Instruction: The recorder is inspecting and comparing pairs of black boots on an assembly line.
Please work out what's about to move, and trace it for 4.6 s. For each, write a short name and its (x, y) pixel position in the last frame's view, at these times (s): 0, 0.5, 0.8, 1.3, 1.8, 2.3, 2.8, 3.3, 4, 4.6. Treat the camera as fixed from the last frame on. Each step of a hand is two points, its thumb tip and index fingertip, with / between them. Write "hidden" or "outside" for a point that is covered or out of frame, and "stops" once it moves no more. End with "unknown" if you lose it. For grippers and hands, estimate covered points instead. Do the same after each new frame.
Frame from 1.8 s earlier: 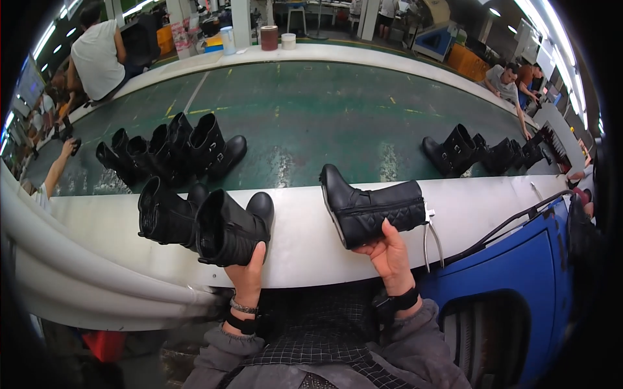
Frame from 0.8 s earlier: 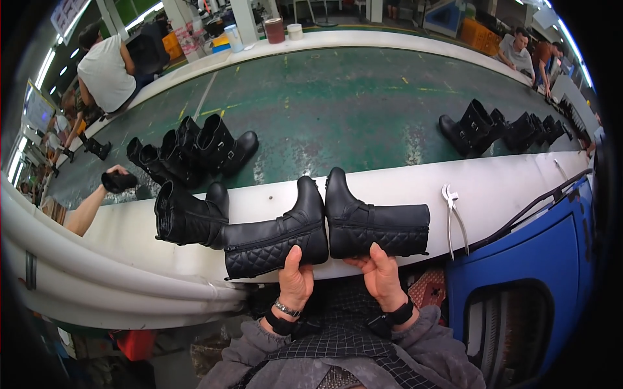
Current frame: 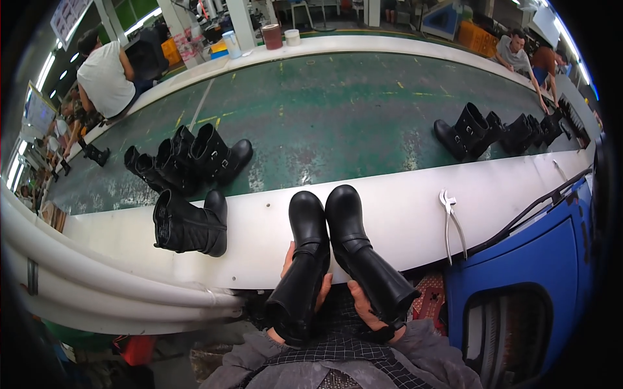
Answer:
black buckled boot: (304, 263) (315, 271) (319, 272) (287, 249) (288, 228) (338, 234) (346, 200) (340, 185) (347, 201) (330, 220)
black buckled boot: (365, 258) (356, 272) (359, 277) (341, 252) (369, 228) (379, 228) (379, 199) (372, 180) (389, 193) (412, 203)
left hand: (328, 275)/(307, 248) (325, 283)/(307, 267) (306, 273)/(309, 258) (314, 279)/(310, 260) (294, 270)/(295, 233) (330, 249)/(337, 209) (322, 174)/(342, 181) (322, 159)/(343, 167) (326, 175)/(339, 179) (325, 231)/(316, 215)
right hand: (353, 282)/(362, 260) (365, 272)/(356, 259) (351, 285)/(356, 267) (337, 282)/(345, 251) (355, 266)/(363, 224) (360, 253)/(345, 209) (364, 164)/(341, 181) (361, 151)/(341, 165) (387, 162)/(368, 169) (399, 212)/(405, 197)

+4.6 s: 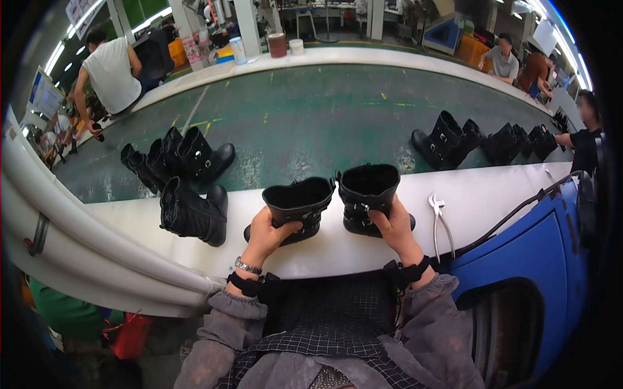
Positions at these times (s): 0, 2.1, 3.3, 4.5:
black buckled boot: (294, 208) (215, 138) (201, 143) (201, 143)
black buckled boot: (368, 198) (245, 150) (232, 153) (232, 153)
black buckled boot: (437, 141) (437, 141) (345, 230) (307, 240)
left hand: (299, 224)/(293, 210) (235, 154)/(228, 153) (326, 218)/(324, 185) (269, 203)/(303, 231)
right hand: (369, 211)/(376, 198) (422, 210)/(429, 198) (366, 253)/(372, 231) (341, 251)/(341, 221)

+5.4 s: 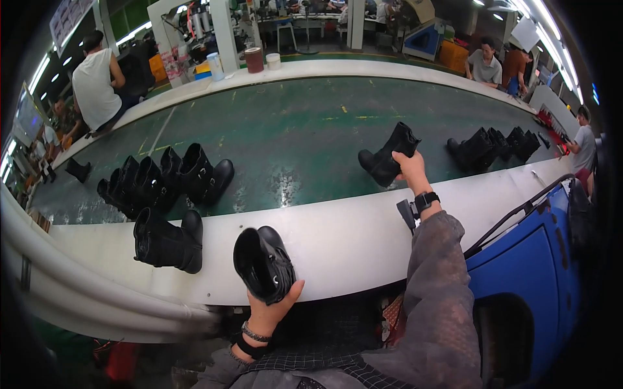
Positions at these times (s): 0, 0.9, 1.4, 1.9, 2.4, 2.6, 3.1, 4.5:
black buckled boot: (264, 264) (255, 265) (256, 268) (259, 268) (258, 267) (257, 269) (251, 274) (263, 267)
shorter black boot: (388, 156) (339, 226) (311, 205) (267, 160) (253, 167) stops
black buckled boot: (470, 152) (470, 152) (470, 152) (470, 152) (470, 152) (470, 152) (464, 149) (334, 244)
left hand: (299, 287)/(276, 267) (288, 294)/(270, 266) (293, 296)/(269, 265) (295, 297)/(271, 266) (288, 296)/(269, 272) (288, 295)/(270, 274) (277, 301)/(263, 280) (299, 287)/(277, 266)
right hand: (395, 152)/(398, 150) (370, 223)/(348, 224) (335, 195)/(321, 200) (269, 161)/(279, 156) (338, 177)/(346, 174) (410, 162)/(417, 162) (477, 149)/(489, 137) (358, 260)/(377, 231)

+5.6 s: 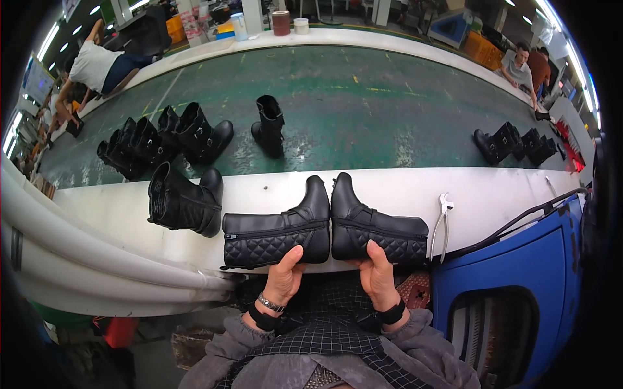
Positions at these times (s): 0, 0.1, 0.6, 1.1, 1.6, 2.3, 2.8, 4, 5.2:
black buckled boot: (185, 200) (185, 200) (185, 200) (185, 200) (185, 200) (199, 192) (220, 158) (337, 222) (373, 222)
black buckled boot: (282, 232) (283, 231) (284, 230) (283, 227) (291, 214) stops
black buckled boot: (373, 228) (373, 228) (375, 227) (375, 228) (377, 229) (356, 232) (333, 217) (426, 231) (424, 227)
left hand: (299, 249)/(297, 230) (298, 248)/(297, 230) (301, 250)/(298, 230) (314, 249)/(299, 226) (228, 233)/(194, 230) (212, 205)/(199, 188) (248, 189)/(225, 150) (348, 231)/(347, 221) (350, 257)/(353, 231)
right hand: (370, 243)/(363, 230) (370, 243)/(362, 230) (369, 246)/(366, 229) (372, 245)/(371, 228) (373, 242)/(372, 226) (337, 247)/(339, 228) (301, 230)/(302, 214) (415, 251)/(402, 236) (404, 258)/(403, 238)

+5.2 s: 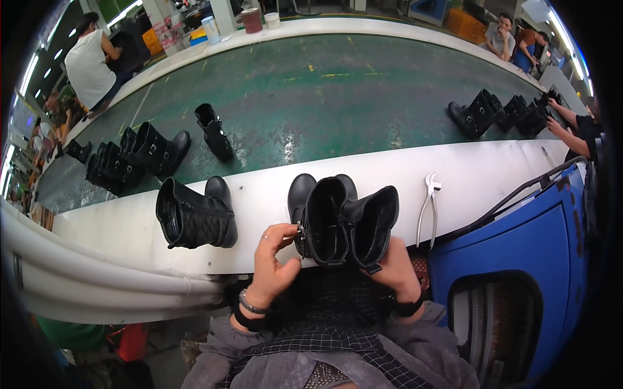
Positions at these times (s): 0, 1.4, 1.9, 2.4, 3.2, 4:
black buckled boot: (319, 219) (320, 181) (320, 166) (318, 175) (313, 176) (316, 186)
black buckled boot: (368, 224) (355, 179) (350, 164) (351, 173) (383, 161) (386, 169)
left hand: (298, 256)/(297, 229) (310, 160)/(328, 166) (311, 145)/(326, 153) (310, 152)/(330, 158) (314, 166)/(309, 155) (325, 198)/(322, 184)
right hand: (357, 256)/(357, 233) (355, 154)/(336, 166) (352, 138)/(332, 148) (355, 151)/(331, 158) (389, 151)/(382, 147) (393, 169)/(387, 154)

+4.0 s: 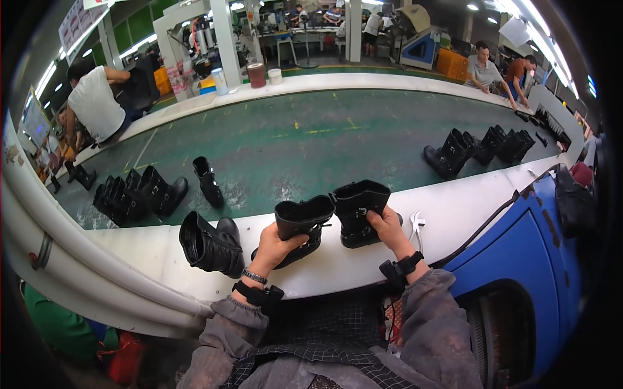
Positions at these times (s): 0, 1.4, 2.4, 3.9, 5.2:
black buckled boot: (298, 229) (280, 211) (221, 174) stops
black buckled boot: (362, 213) (309, 226) (250, 180) stops
left hand: (306, 239)/(304, 227) (302, 223)/(288, 204) (305, 196)/(308, 190) (318, 287)/(309, 285) (353, 327)/(341, 322)
right hand: (367, 213)/(362, 200) (337, 254)/(334, 244) (316, 256)/(314, 257) (341, 314)/(334, 301) (570, 289)/(572, 282)

